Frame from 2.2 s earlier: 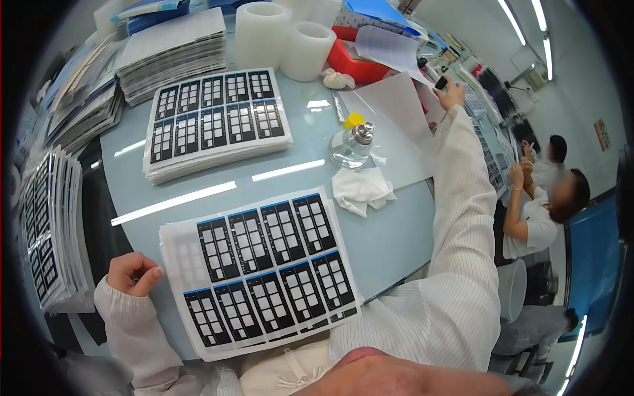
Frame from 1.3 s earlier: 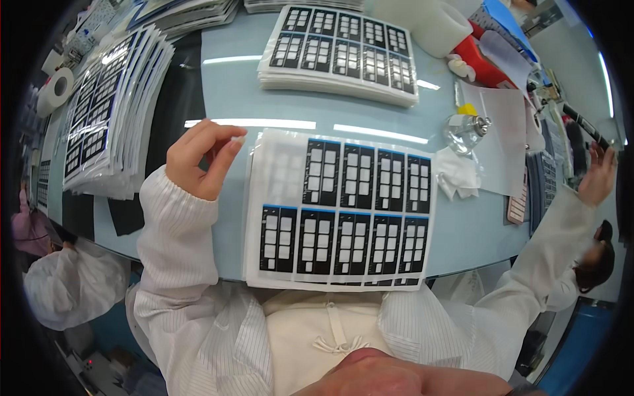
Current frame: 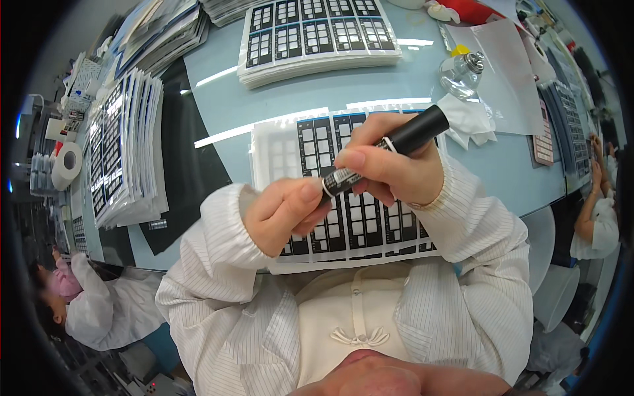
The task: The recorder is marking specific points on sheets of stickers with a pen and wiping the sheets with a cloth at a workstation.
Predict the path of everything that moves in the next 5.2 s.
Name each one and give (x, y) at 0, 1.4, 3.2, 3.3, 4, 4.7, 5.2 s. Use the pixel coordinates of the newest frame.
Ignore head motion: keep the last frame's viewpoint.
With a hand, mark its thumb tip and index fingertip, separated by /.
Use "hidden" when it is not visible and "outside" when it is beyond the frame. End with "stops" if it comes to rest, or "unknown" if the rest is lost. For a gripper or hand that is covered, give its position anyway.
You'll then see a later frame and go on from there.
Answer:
black marker pen: (384, 150) (341, 141) (341, 146) (340, 147) (346, 161) (350, 132) (340, 126)
black keypad sticker with blue edge: (316, 148) (316, 148) (316, 148) (316, 148) (310, 140) (298, 195) (281, 197)
left hand: (313, 179)/(313, 222) (292, 180)/(279, 116) (296, 181)/(283, 125) (296, 181)/(284, 125) (297, 179)/(281, 120) (275, 207)/(313, 171) (259, 214)/(317, 190)
right hand: (352, 157)/(356, 163) (335, 171)/(329, 139) (335, 172)/(328, 143) (334, 171)/(326, 144) (344, 164)/(333, 162) (312, 151)/(317, 136) (323, 150)/(312, 113)

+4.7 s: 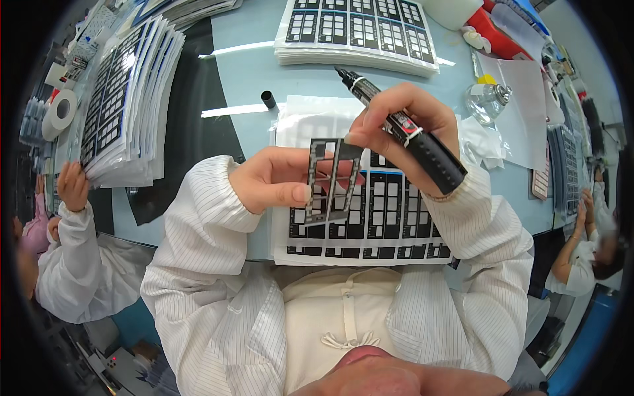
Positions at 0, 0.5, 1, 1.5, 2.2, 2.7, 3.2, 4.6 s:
black marker pen: (404, 129) (410, 120) (443, 134) (426, 181) (421, 188) (420, 187) (419, 188) (413, 119)
black keypad sticker with blue edge: (334, 181) (325, 180) (317, 177) (324, 183) (321, 185) (320, 186) (319, 188) (317, 146)
left hand: (306, 190)/(344, 160) (292, 195)/(348, 180) (292, 149)/(344, 185) (310, 155)/(347, 192) (311, 160)/(345, 194) (311, 161)/(346, 195) (312, 163)/(345, 196) (291, 167)/(312, 117)
right hand: (358, 139)/(371, 124) (392, 139)/(376, 100) (455, 136)/(424, 107) (387, 190)/(400, 158) (377, 186)/(392, 159) (376, 186)/(393, 160) (375, 186)/(392, 160) (371, 118)/(371, 73)

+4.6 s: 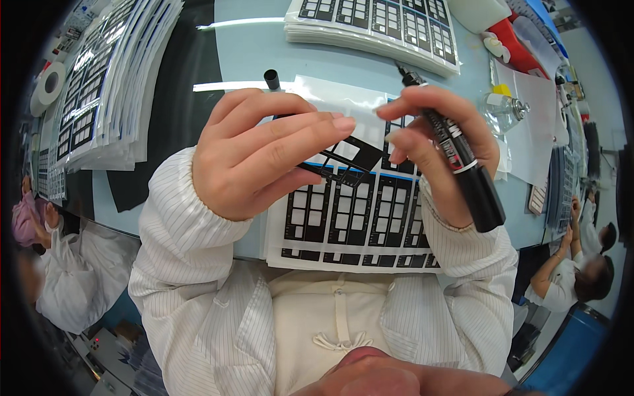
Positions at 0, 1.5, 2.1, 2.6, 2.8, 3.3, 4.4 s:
black marker pen: (452, 147) (428, 179) (422, 183) (452, 162) (473, 132) (432, 83) (381, 112)
black marker cap: (271, 79) (271, 79) (271, 79) (271, 79) (271, 79) (285, 93) (303, 156)
black keypad sticker with blue edge: (335, 153) (339, 116) (336, 146) (325, 144) stops
left hand: (303, 176)/(338, 126) (330, 191)/(297, 68) (315, 168)/(319, 77) (277, 125)/(264, 53) (266, 100)/(252, 54) (292, 105)/(295, 79) (293, 154)/(298, 124)
right hand: (405, 136)/(412, 84) (386, 166)/(399, 137) (392, 163)/(399, 141) (422, 143)/(426, 110) (450, 122)/(420, 100) (390, 81)/(384, 76) (330, 162)/(331, 128)

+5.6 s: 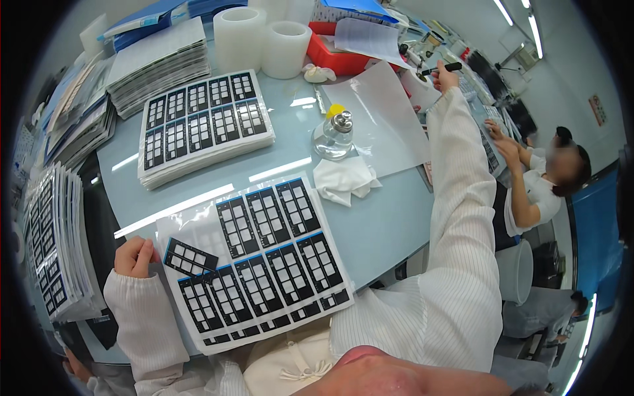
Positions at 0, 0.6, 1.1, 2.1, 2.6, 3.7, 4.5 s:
black keypad sticker with blue edge: (191, 259) (191, 259) (191, 260) (194, 258) (187, 261) (199, 260) (208, 229)
left hand: (149, 242)/(151, 260) (162, 258)/(163, 272) (184, 283)/(162, 277) (201, 291)/(169, 239) (199, 292)/(166, 237) (219, 299)/(179, 226) (202, 288)/(189, 272)
right hand: (436, 58)/(433, 69) (421, 55)/(423, 47) (232, 272)/(172, 246) (222, 267)/(169, 237) (191, 248)/(168, 237) (213, 242)/(196, 239) (213, 197)/(210, 196)

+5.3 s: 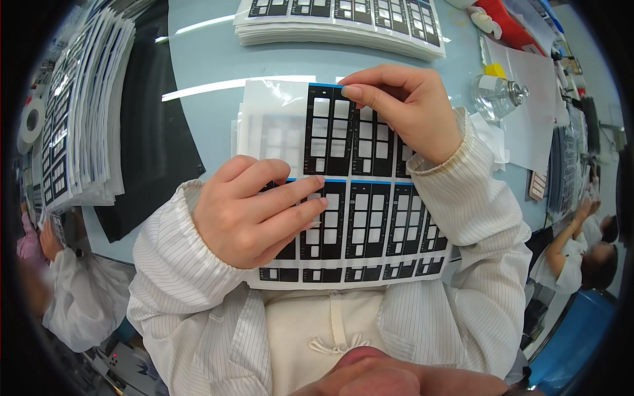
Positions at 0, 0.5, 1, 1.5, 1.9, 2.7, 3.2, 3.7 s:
white wiping cloth: (490, 141) (490, 141) (490, 141) (482, 143) (489, 149) (498, 154) (508, 159) (520, 149)
left hand: (297, 215)/(318, 198) (298, 220)/(318, 197) (292, 220)/(315, 203) (227, 121)/(223, 87) (235, 119)/(233, 90) (244, 128)/(241, 100) stops
right hand: (353, 93)/(343, 86) (353, 96)/(347, 80) (507, 116)/(504, 104) (494, 172)/(503, 153) (511, 159)/(511, 148) (525, 150)/(518, 139) (531, 140)/(526, 141) (567, 141)/(556, 114)

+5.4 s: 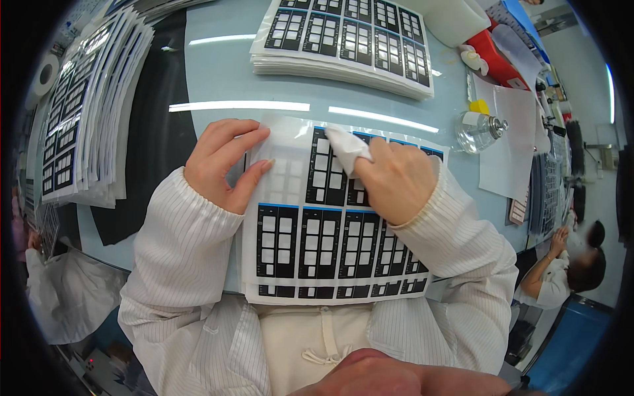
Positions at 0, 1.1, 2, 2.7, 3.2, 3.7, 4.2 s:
white wiping cloth: (348, 148) (501, 163) hidden (499, 167) stops
left hand: (260, 163)/(262, 134) (256, 156)/(259, 123) (254, 178)/(248, 158) (230, 179)/(230, 154) (234, 184)/(232, 162) (232, 185)/(230, 165) (223, 183)/(218, 166)
right hand: (373, 172)/(373, 171) (501, 165)/(512, 151) (458, 160)/(447, 155) (459, 203)/(456, 206) stops

